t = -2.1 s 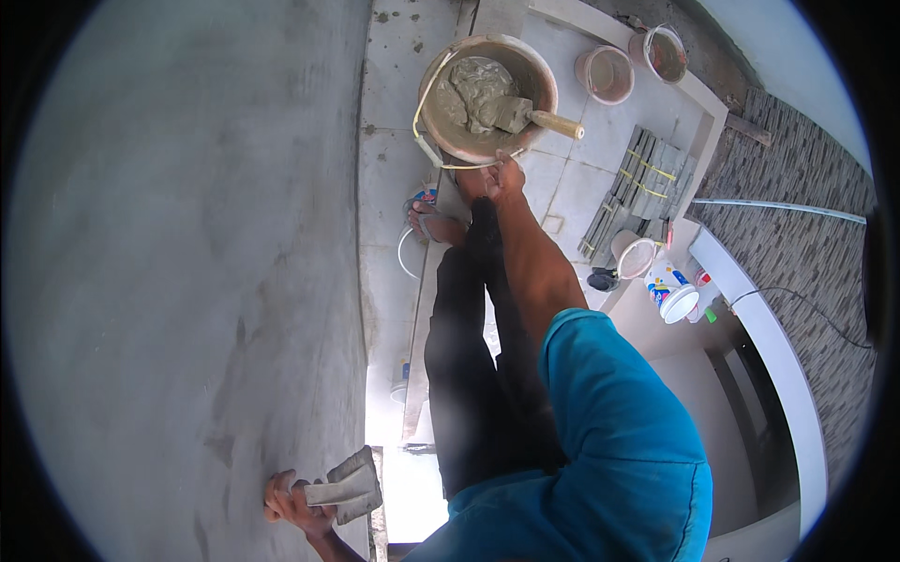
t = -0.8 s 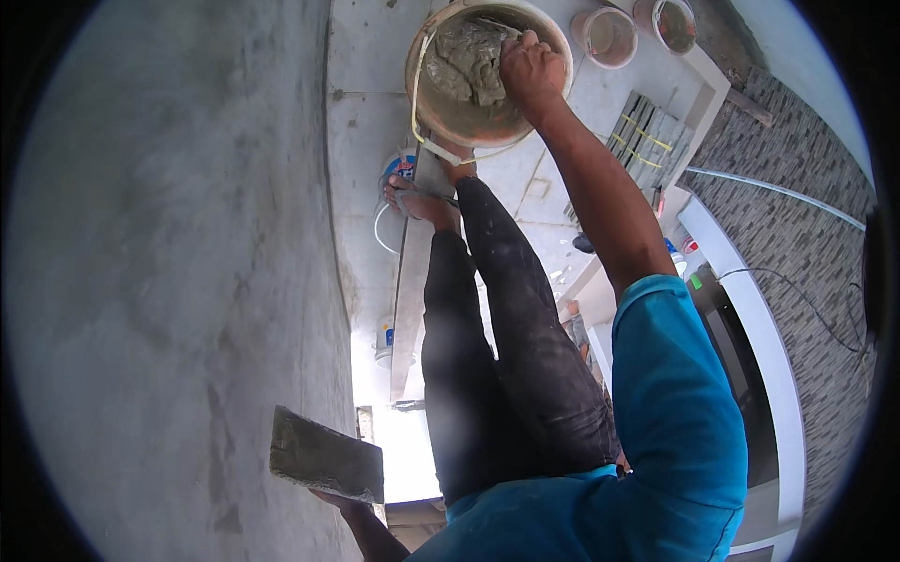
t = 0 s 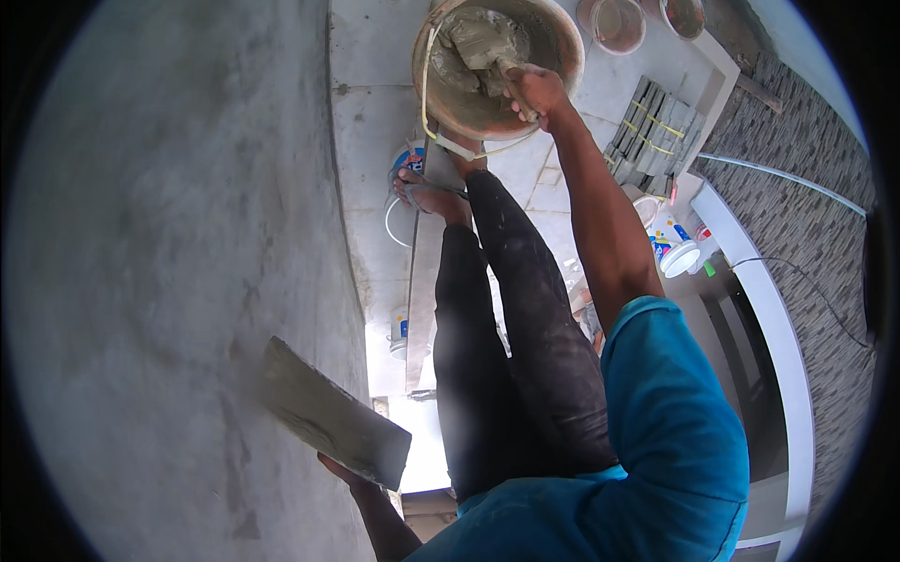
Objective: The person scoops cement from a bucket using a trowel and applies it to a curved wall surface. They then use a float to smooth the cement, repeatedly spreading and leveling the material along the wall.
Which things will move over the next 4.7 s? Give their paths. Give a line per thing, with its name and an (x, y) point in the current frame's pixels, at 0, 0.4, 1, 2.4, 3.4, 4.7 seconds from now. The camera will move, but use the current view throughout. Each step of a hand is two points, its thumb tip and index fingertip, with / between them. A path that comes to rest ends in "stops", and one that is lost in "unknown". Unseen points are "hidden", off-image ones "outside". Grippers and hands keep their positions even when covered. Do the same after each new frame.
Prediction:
wooden-handled metal trowel: (498, 59) (487, 53) (530, 101) hidden hidden hidden
long rectangular plastering float: (335, 414) (330, 408) (334, 393) hidden hidden hidden
left hand: (322, 443)/(329, 422) (324, 432)/(330, 419) (338, 412)/(344, 401) unknown
right hand: (504, 70)/(501, 76) (498, 76)/(495, 75) (568, 180)/(568, 154) unknown

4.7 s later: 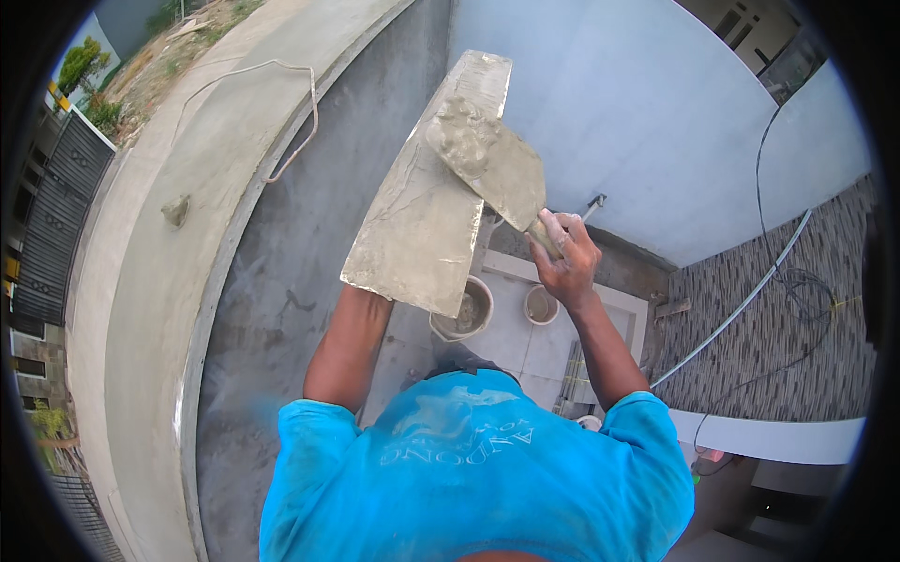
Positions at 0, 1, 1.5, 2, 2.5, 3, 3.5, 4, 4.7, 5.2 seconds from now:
wooden-handled metal trowel: (509, 185) (494, 238) (432, 228) (277, 235) (183, 252) (312, 294) (300, 430) (172, 221) (422, 282) (464, 341)
long rectangular plastering float: (429, 190) (363, 177) (191, 191) (152, 292) (193, 486) (183, 511) (160, 362) (207, 490) (268, 411) (324, 384)
left hand: (388, 175)/(399, 159) (326, 184)/(329, 159) (203, 218)/(182, 203) (197, 319)/(163, 308) (256, 493)/(236, 468) (219, 522)/(200, 500) (166, 395)/(169, 373) (225, 483)/(210, 470) (257, 481)/(236, 462) (310, 422)/(293, 403)
right hand: (534, 242)/(538, 211) (546, 268)/(533, 280) (469, 282)/(472, 256) (328, 280)/(314, 245) (187, 291)/(215, 280) (320, 300)/(356, 300) (293, 370)/(278, 388) (221, 252)/(220, 238) (464, 302)/(464, 303) (463, 355)/(462, 357)

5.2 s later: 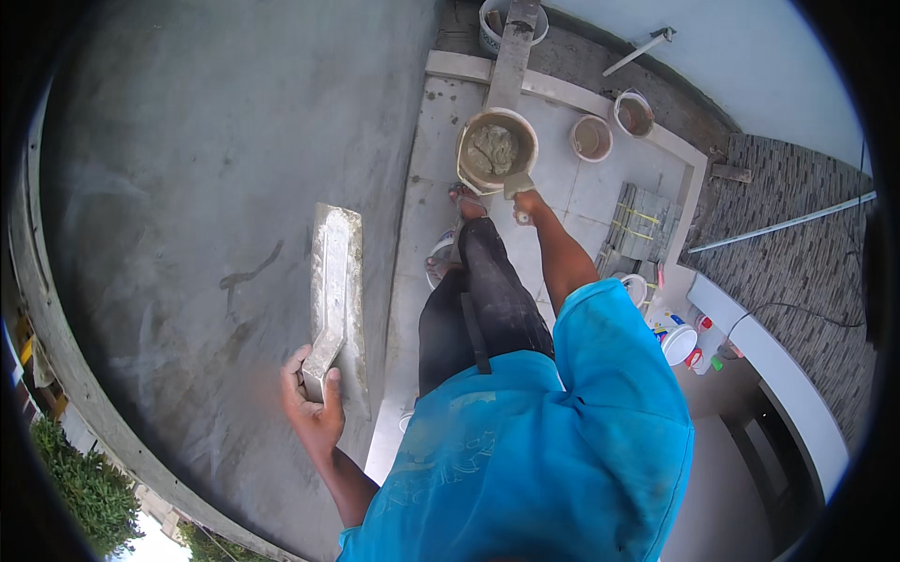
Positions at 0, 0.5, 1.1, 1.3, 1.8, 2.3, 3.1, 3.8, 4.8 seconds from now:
wooden-handled metal trowel: (512, 177) (499, 153) stops
long rectangular plastering float: (337, 306) (363, 221) outside hidden (43, 247) (98, 50) hidden (70, 218) (207, 491)
left hand: (331, 367)/(305, 345) (367, 299)/(341, 274) (346, 413)/(320, 413) (289, 463)/(285, 459) (286, 499)/(284, 497) (292, 500)/(293, 505) (285, 474)/(289, 483) (285, 470)/(290, 477) (293, 466)/(293, 472)
right hand: (511, 193)/(510, 195) (512, 191)/(513, 189) (373, 212)/(367, 119) unknown

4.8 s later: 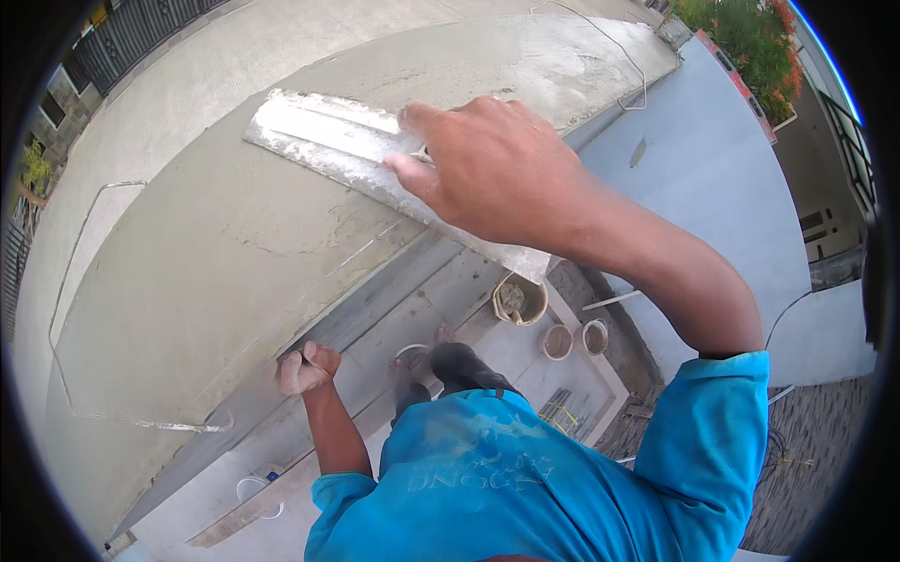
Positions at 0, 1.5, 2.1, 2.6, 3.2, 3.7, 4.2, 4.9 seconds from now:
long rectangular plastering float: (394, 171) (589, 71) (420, 190) (347, 120) (333, 177) (368, 160) (470, 104) (565, 82)
left hand: (309, 343)/(292, 352) (288, 360)/(266, 365) (336, 358)/(321, 354) (271, 402)/(261, 408) (258, 382)/(245, 390) (257, 395)/(245, 391) (240, 386)/(223, 393) (234, 402)/(220, 410)
right hand: (399, 162)/(430, 147) (587, 43)/(590, 64) (386, 126)/(434, 149) (339, 75)/(369, 79) (336, 183)/(367, 149) (353, 131)/(392, 126) (477, 79)/(491, 78) (565, 61)/(574, 67)

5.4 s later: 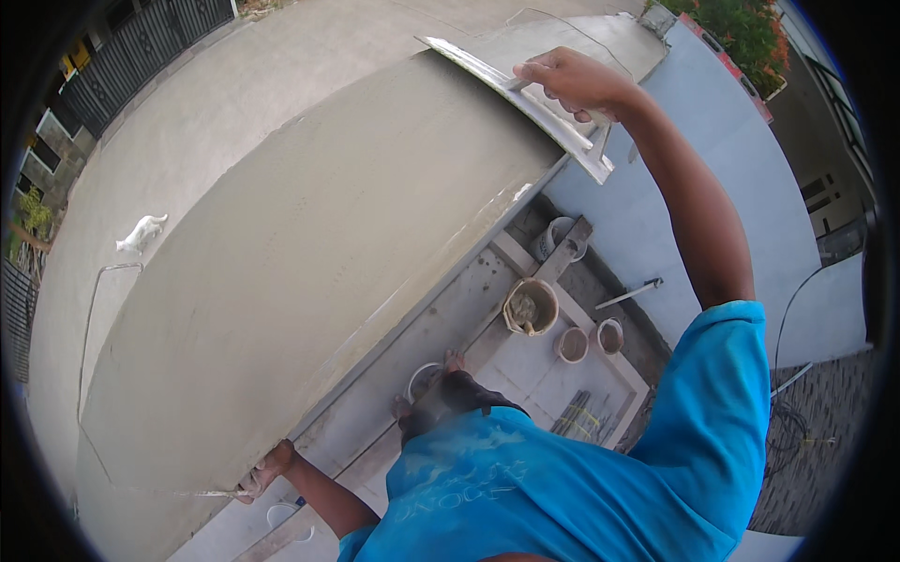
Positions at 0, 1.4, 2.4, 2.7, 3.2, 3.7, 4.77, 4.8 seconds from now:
long rectangular plastering float: (523, 101) (603, 67) (605, 63) (586, 70) (519, 103) (583, 58) (570, 82) (567, 85)
left hand: (251, 447)/(238, 456) (235, 455)/(223, 465) unknown
right hand: (520, 72)/(529, 89) (595, 39)/(599, 55) (602, 49)/(603, 57) (584, 51)/(582, 63) (521, 65)/(528, 82) (578, 45)/(585, 54) (553, 56)/(559, 69) (549, 57)/(556, 71)

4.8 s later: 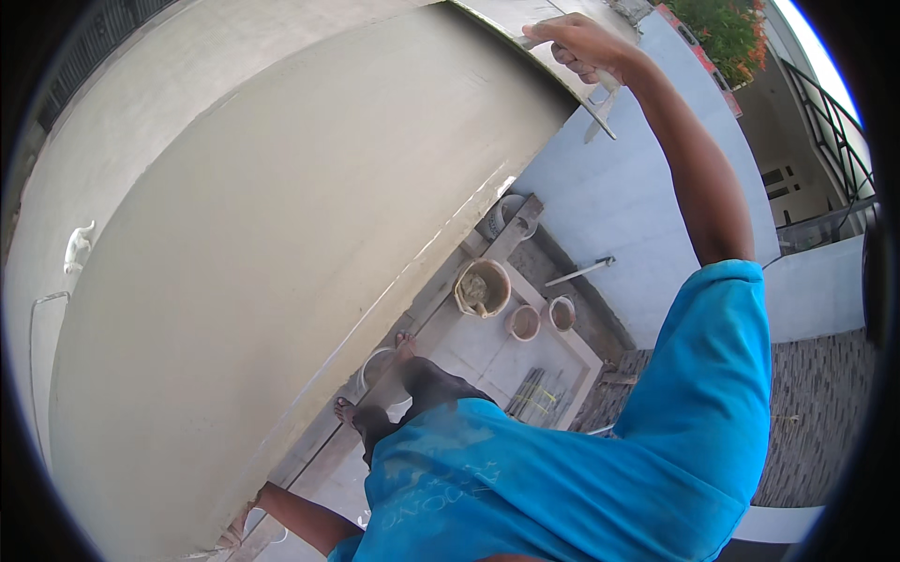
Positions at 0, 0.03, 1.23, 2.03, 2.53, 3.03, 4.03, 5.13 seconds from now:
long rectangular plastering float: (541, 62) (538, 65) (312, 126) (366, 184) (324, 166) (508, 70) (455, 87) (286, 469)
right hand: (526, 32)/(529, 47) (522, 33)/(526, 48) (206, 123)/(277, 89) (388, 115)/(403, 102) (329, 130)/(365, 123) (509, 53)/(514, 47) (447, 52)/(460, 68) (142, 411)/(188, 407)

